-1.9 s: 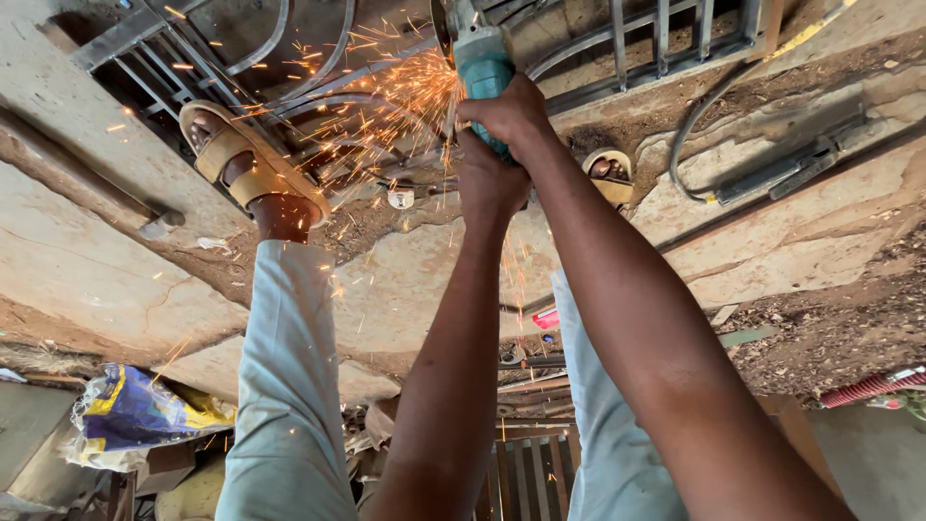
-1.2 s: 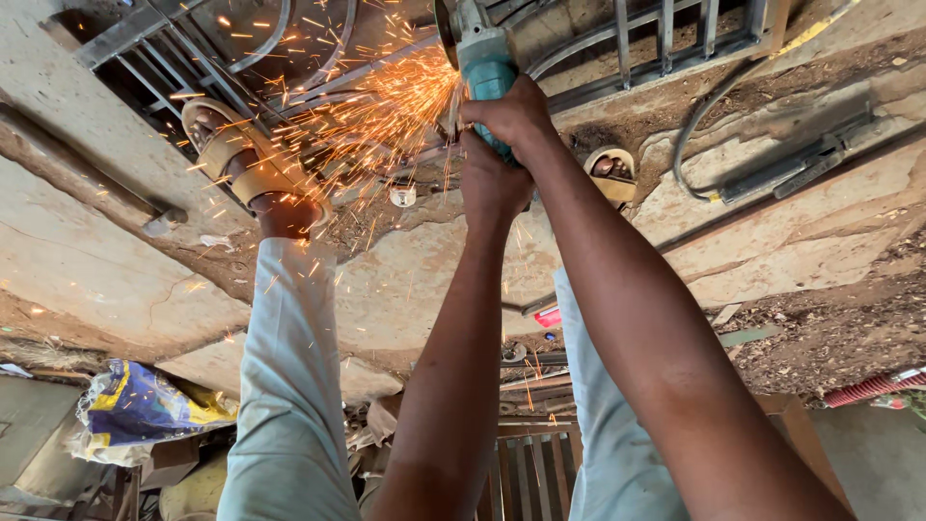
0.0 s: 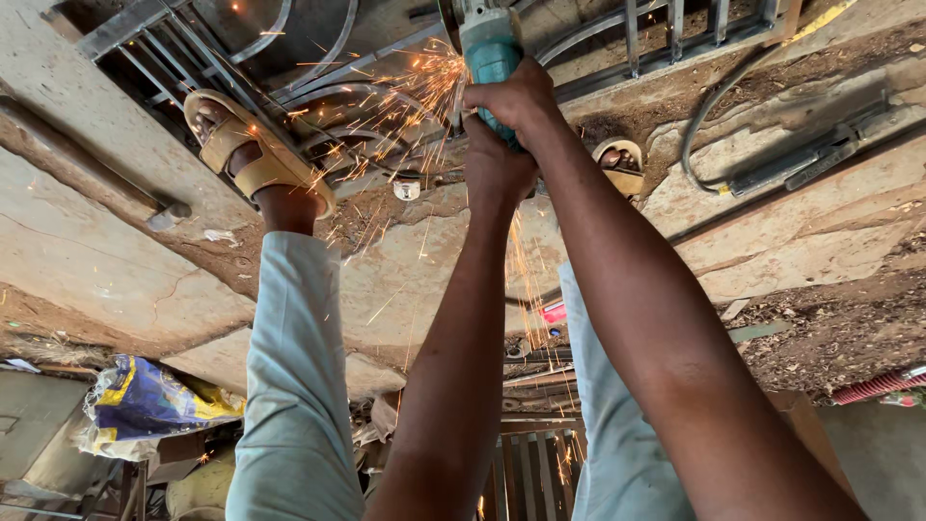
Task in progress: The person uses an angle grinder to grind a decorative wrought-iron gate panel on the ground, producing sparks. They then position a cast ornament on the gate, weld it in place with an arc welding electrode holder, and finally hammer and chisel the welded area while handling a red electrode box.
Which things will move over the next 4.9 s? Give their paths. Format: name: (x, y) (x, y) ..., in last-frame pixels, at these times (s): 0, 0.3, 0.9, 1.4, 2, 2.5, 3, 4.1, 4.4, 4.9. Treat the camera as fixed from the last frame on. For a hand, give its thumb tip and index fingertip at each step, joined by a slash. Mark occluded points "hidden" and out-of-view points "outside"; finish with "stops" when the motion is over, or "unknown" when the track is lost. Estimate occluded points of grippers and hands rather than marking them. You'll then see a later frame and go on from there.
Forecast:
teal angle grinder with green disc: (492, 55) (494, 66) (491, 62) (542, 197) (604, 280) (401, 337) (274, 373) (467, 87) (465, 78) (473, 101)
left hand: (554, 120)/(486, 109) (556, 131)/(487, 116) (551, 124)/(484, 110) (565, 290)/(490, 217) (612, 367)/(571, 332) (438, 409)/(405, 390) (334, 407)/(295, 394) (511, 170)/(466, 127) (511, 167)/(473, 124) (515, 189)/(471, 150)
right hand: (433, 86)/(476, 58) (439, 95)/(476, 80) (441, 92)/(469, 71) (500, 199)/(502, 183) (583, 317)/(557, 288) (370, 369)/(366, 348) (249, 417)/(248, 381) (422, 105)/(456, 89) (423, 96)/(460, 72) (433, 129)/(457, 106)

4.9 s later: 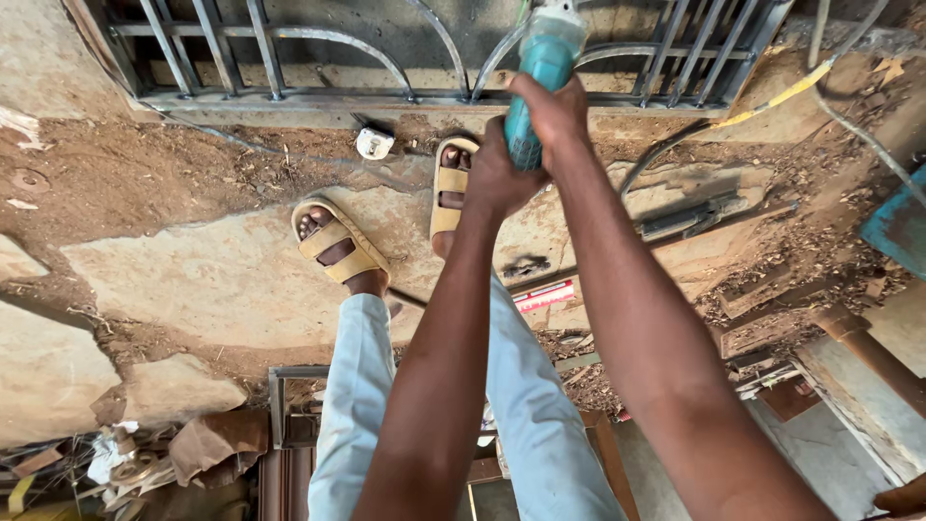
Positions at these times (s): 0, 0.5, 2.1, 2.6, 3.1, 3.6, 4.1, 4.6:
teal angle grinder with green disc: (546, 62) (266, 233) (79, 70) (78, 57) (78, 38) stops
grey cast metal ornament: (526, 184) (526, 184) hidden hidden (522, 53) outside outside outside
left hand: (568, 165)/(511, 115) (334, 319)/(290, 288) (56, 22)/(64, 22) unknown
right hand: (500, 72)/(522, 61) (239, 267)/(237, 232) unknown

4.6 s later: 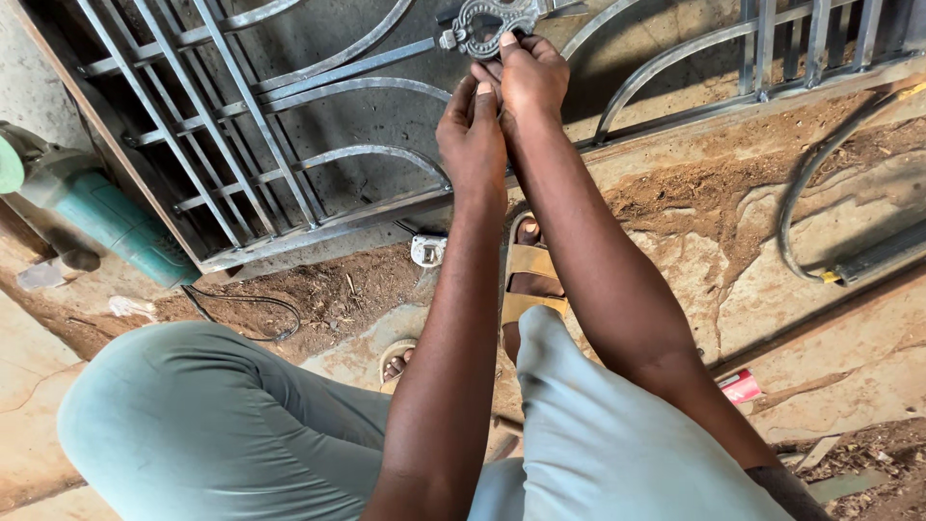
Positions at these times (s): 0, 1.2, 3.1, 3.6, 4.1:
left hand: (482, 65)/(479, 50) (485, 88)/(477, 76) (502, 38)/(496, 34) (507, 48)/(500, 45) (508, 47)/(496, 47)
right hand: outside/(495, 8) outside/(494, 8) (480, 31)/(461, 34) unknown

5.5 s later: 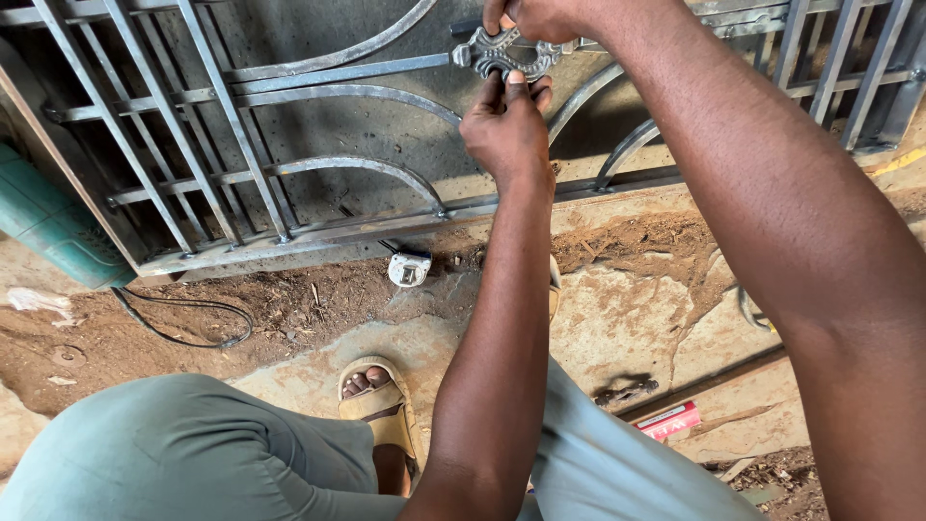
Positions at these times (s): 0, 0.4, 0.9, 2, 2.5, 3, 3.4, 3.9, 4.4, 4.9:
grey cast metal ornament: (508, 52) (506, 55) (509, 47) (487, 33) (487, 38) (499, 35) (507, 37) (508, 35) (493, 71) (359, 157)
black welding electrode holder: hidden hidden (888, 304) (836, 301) (835, 312) (709, 177) (675, 137) (646, 122) (640, 118) (617, 117)
left hand: (517, 78)/(501, 72) (515, 77)/(498, 71) (511, 67)/(498, 58) (491, 51)/(479, 38) (487, 46)/(480, 40) (496, 61)/(476, 51) (503, 54)/(489, 44) (505, 59)/(490, 48) (490, 101)/(473, 88) (370, 181)/(378, 180)
right hand: (516, 18)/(487, 24) (510, 17)/(489, 27) outside/(703, 31) (892, 310)/(811, 298) (894, 325)/(838, 288) (636, 242)/(718, 176) (603, 197)/(661, 125) (581, 182)/(661, 108) (574, 184)/(661, 106) (564, 199)/(655, 112)

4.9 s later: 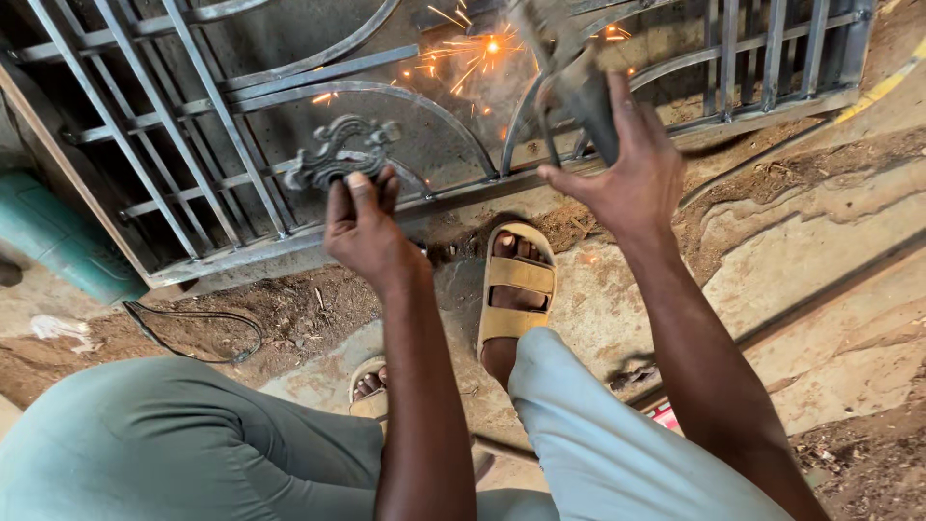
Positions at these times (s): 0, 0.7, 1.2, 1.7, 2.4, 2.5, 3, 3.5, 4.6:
grey cast metal ornament: (344, 152) (324, 166) (318, 167) (321, 169) (321, 170) (320, 171) (323, 170) (308, 172) (319, 165)
black welding electrode holder: (576, 84) (544, 109) (554, 86) (549, 81) (551, 81) (559, 98) (552, 89) (609, 79) (548, 88)
left hand: (357, 174)/(364, 173) (325, 189)/(334, 182) (323, 189)/(333, 185) (323, 192)/(332, 187) (321, 194)/(330, 188) (323, 195)/(334, 192) (324, 190)/(332, 188) (314, 191)/(320, 189) (325, 188)/(329, 185)
right hand: (543, 176)/(615, 80) (556, 163)/(594, 120) (567, 135)/(598, 68) (562, 132)/(595, 67) (568, 130)/(590, 71) (563, 130)/(582, 87) (561, 135)/(592, 73) (609, 90)/(608, 60) (563, 140)/(592, 81)

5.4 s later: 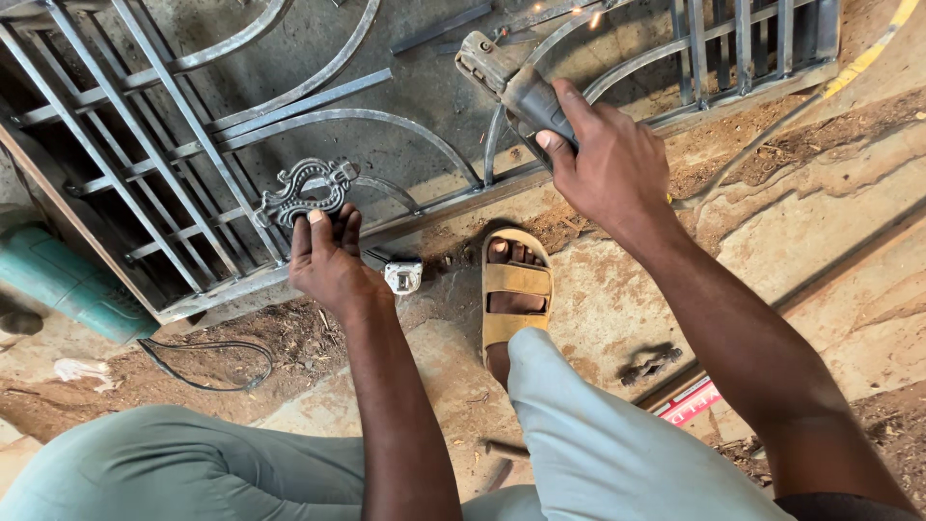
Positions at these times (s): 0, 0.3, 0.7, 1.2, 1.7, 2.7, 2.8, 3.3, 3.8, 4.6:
grey cast metal ornament: (308, 191) (313, 191) (311, 190) (310, 191) (311, 191) (307, 191) (304, 193) (308, 191) (313, 189) (349, 155)
black welding electrode holder: (524, 94) (524, 90) (537, 83) (524, 91) (524, 95) (519, 94) (522, 95) (522, 92) (523, 90) (573, 92)
left hand: (314, 211)/(322, 211) (318, 211)/(326, 209) (317, 213)/(323, 207) (317, 213)/(323, 211) (316, 212)/(322, 212) (314, 215)/(315, 210) (316, 214)/(312, 210) (354, 140)/(356, 131) (321, 207)/(324, 202) (365, 178)/(366, 175)
right hand: (547, 142)/(567, 79) (553, 142)/(570, 81) (557, 125)/(565, 81) (542, 140)/(564, 75) (543, 138)/(564, 85) (540, 144)/(557, 91) (543, 142)/(563, 82) (601, 149)/(629, 102) (542, 135)/(561, 69) (587, 147)/(606, 100)

